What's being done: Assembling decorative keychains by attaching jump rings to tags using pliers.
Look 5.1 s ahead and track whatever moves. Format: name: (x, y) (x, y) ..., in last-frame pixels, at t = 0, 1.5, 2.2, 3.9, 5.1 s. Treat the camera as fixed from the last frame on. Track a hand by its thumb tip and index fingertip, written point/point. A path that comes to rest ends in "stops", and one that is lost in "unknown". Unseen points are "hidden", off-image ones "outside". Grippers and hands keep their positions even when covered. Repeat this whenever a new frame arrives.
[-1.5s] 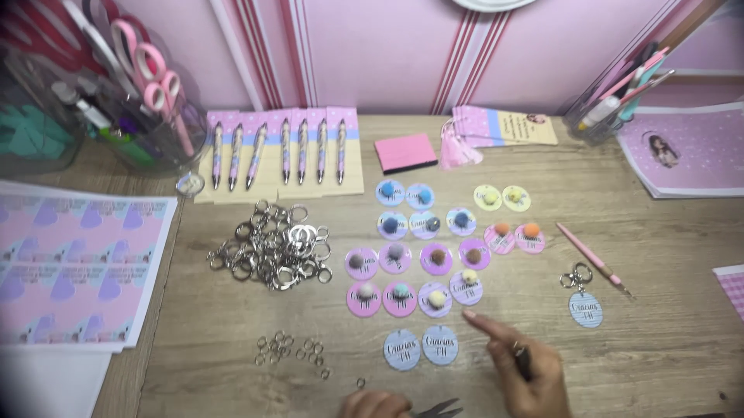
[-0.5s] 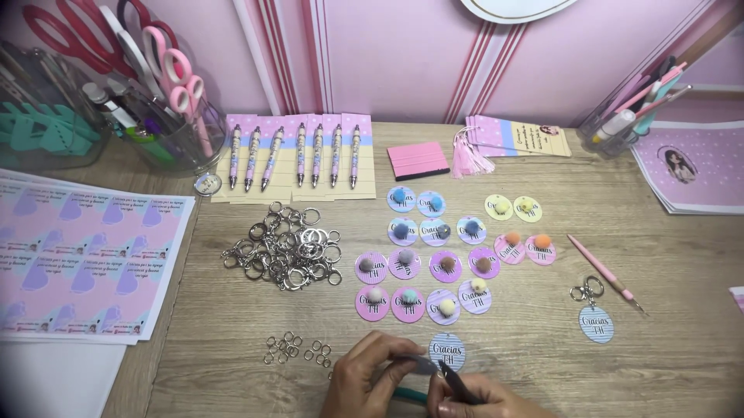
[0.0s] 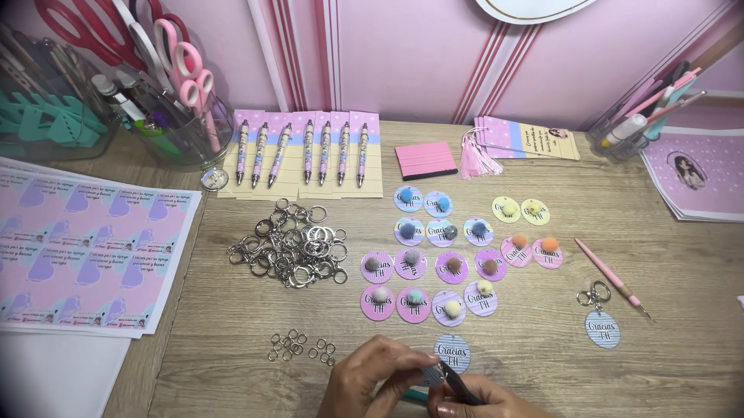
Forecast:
green-handled pliers: (418, 397) (418, 397) (418, 397) (418, 397) (436, 400)
dark pointed pliers: hidden (483, 381) (473, 375) (470, 362) (516, 364)
blue striped round tag (Cristian): (429, 374) (455, 373) (444, 368) (437, 356) (498, 361)
silver keyring with clasp: hidden (343, 245) (424, 325) (461, 322) (493, 371)
left hand: (424, 372)/(434, 362) (340, 250)/(342, 246) (420, 301)/(415, 309) (445, 314)/(443, 321) (424, 397)/(430, 400)

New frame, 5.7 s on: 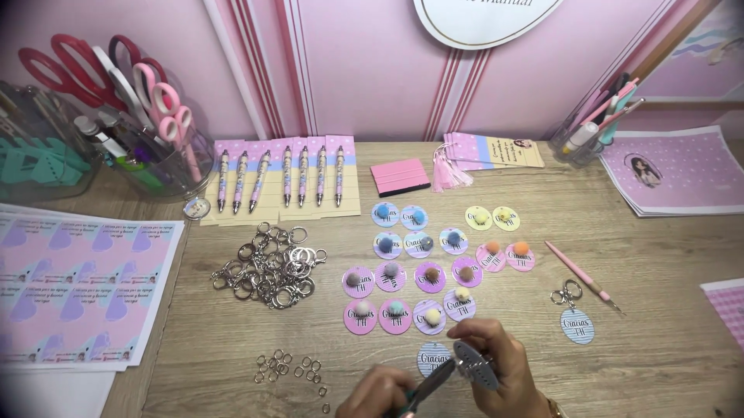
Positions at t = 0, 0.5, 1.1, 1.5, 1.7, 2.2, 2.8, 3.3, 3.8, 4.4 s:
green-handled pliers: (416, 395) (419, 392) (410, 385) (407, 382) (407, 380) (390, 367) (386, 364) (307, 383) (256, 401) (308, 413)
dark pointed pliers: (491, 363) (474, 367) (468, 371) (466, 371) (466, 365) (471, 360) (569, 340) (554, 316) (612, 301) (441, 403)
blue striped round tag (Cristian): (474, 365) (459, 374) (449, 364) (444, 364) (443, 359) (443, 358) (537, 378) (563, 340) (587, 307) (570, 305)
silver keyring with clasp: (468, 368) (439, 364) (428, 359) (424, 361) (424, 358) (422, 356) (533, 338) (554, 284) (584, 288) (567, 290)
pink craft pen: (582, 275) (582, 275) (582, 275) (582, 275) (582, 275) (582, 275) (582, 275) (578, 259) (517, 217) (517, 217)
assembled blue Gracias keychain: (575, 316) (575, 316) (575, 316) (575, 316) (575, 316) (575, 316) (575, 316) (576, 289) (604, 283) (585, 294)
left hand: (390, 384)/(411, 402) (424, 397)/(411, 411) (400, 385)/(395, 399) (393, 380)/(391, 403) (395, 375)/(383, 388) (422, 363)/(390, 330) (418, 381)/(399, 350) (327, 391)/(311, 374) (275, 403)/(277, 368) (328, 411)/(317, 390)
right hand: (472, 350)/(457, 335) (451, 363)/(442, 343) (460, 367)/(431, 357) (452, 371)/(427, 357) (450, 364)/(428, 352) (438, 370)/(430, 352) (536, 354)/(528, 333) (539, 323)/(542, 287) (583, 310)/(580, 279) (414, 404)/(411, 391)

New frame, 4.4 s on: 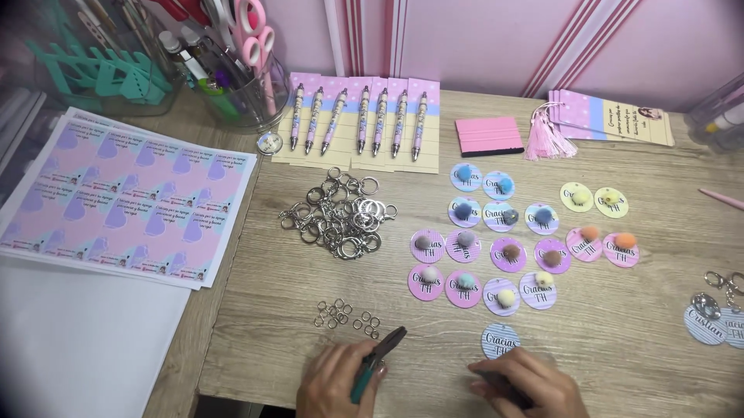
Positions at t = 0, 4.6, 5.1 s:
dark pointed pliers: (507, 389) (527, 393) (535, 386)
right hand: (476, 382)/(475, 368) (495, 359)/(526, 388) (507, 360)/(530, 386)

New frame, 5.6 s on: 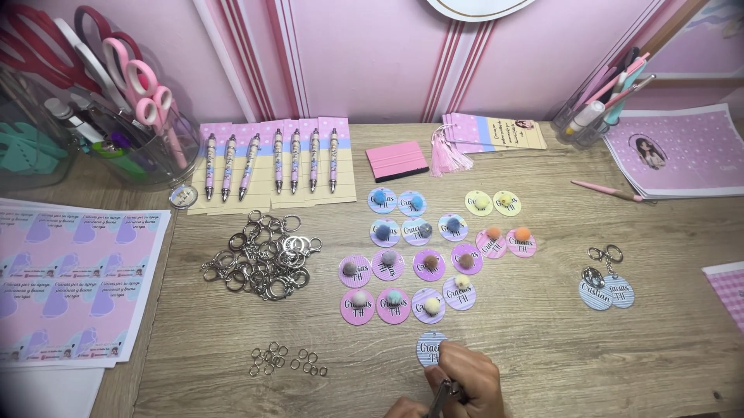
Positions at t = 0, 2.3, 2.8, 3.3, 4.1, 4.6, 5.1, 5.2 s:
green-handled pliers: (435, 409) hidden hidden (438, 410) (398, 379) (368, 405) stops
dark pointed pliers: (457, 392) (457, 399) (454, 392) (467, 394) (499, 365) (480, 362) (463, 377) (470, 379)
blue striped round tag: (434, 349) (434, 349) (434, 349) (434, 349) (434, 349) (432, 354) (425, 379) (429, 376)
right hand: (426, 368)/(453, 388) (425, 391)/(447, 417) (423, 378)/(443, 407) (437, 369)/(462, 389) (468, 355)/(506, 378) (455, 377)/(486, 400) (436, 399)/(450, 409) (437, 380)/(463, 394)

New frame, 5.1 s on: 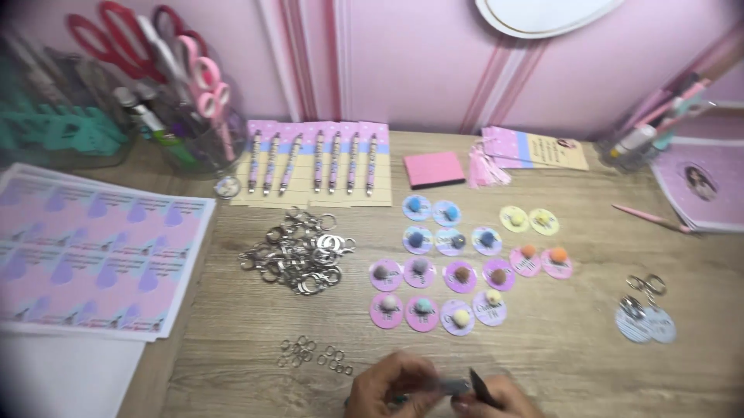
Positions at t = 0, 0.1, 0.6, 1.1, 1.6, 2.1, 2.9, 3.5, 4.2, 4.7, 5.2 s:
green-handled pliers: (401, 398) (401, 398) (401, 398) (401, 398) (401, 398) (401, 398) (399, 395) (443, 410) (444, 407) (444, 410) (433, 399)
dark pointed pliers: (484, 391) (491, 394) (486, 395) (478, 389) (480, 389) (478, 384) (534, 398) (511, 393) (507, 390) (504, 393) (491, 390)
blue striped round tag: (451, 387) (453, 385) (455, 381) (444, 381) (446, 380) (438, 383) (509, 395) (491, 392) (486, 390) (483, 392) (467, 387)
silver keyring with clasp: hidden hidden (325, 273) (400, 317) (447, 346) (465, 357) (493, 416) (480, 408) hidden hidden (445, 378)
left hand: (432, 379)/(427, 362) (426, 397)/(422, 376) (331, 286)/(321, 271) (399, 307)/(401, 305) (458, 335)/(459, 333) (472, 341)/(469, 347) (367, 378)/(374, 389) (454, 408)/outside (434, 398)/outside (439, 400)/outside (413, 392)/(415, 410)
right hand: (455, 410)/outside (457, 391)/(483, 408) (461, 392)/(466, 403) (453, 384)/(478, 402) (449, 383)/(481, 399) (445, 381)/(478, 401) (486, 392)/(525, 391) (463, 370)/(509, 390) (461, 372)/(503, 390) (460, 376)/(489, 395) (457, 391)/(467, 406)

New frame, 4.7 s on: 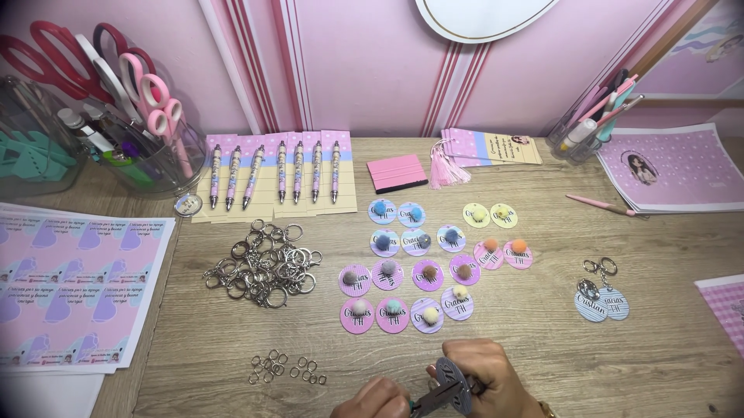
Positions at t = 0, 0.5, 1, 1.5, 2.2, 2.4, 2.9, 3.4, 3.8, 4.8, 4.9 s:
green-handled pliers: (415, 408) (406, 399) (408, 405) (404, 403) (400, 397) (399, 397) (400, 395) (401, 391) (374, 376) (400, 370) (401, 373)
dark pointed pliers: (473, 384) (464, 383) (470, 377) (466, 379) (462, 376) (462, 376) (457, 375) (456, 367) (450, 352) (455, 397) (450, 389)
blue striped round tag: (453, 385) (441, 382) (448, 387) (442, 386) (439, 379) (437, 378) (433, 376) (433, 372) (426, 354) (401, 352) (404, 347)
silver keyring with clasp: hidden (420, 377) (440, 402) (431, 389) (420, 373) (419, 373) (411, 372) (411, 367) (418, 344) hidden hidden
left hand: (412, 398)/outside (388, 394)/(391, 412) (398, 393)/outside (379, 400)/(387, 414) (386, 395)/(385, 413) (387, 393)/(383, 415) (396, 397)/(384, 412) (398, 396)/(393, 405) (407, 385)/(384, 388) (410, 374)/(400, 372) (411, 378)/(399, 376)
right hand: (430, 373)/(459, 388) (432, 388)/(443, 402) (466, 375)/(467, 379) (461, 382)/(464, 380) (450, 382)/(459, 391) (447, 380)/(459, 390) (434, 379)/(440, 393) (431, 372)/(417, 386) (424, 367)/(448, 395) (433, 398)/(441, 395) (436, 394)/(420, 379)

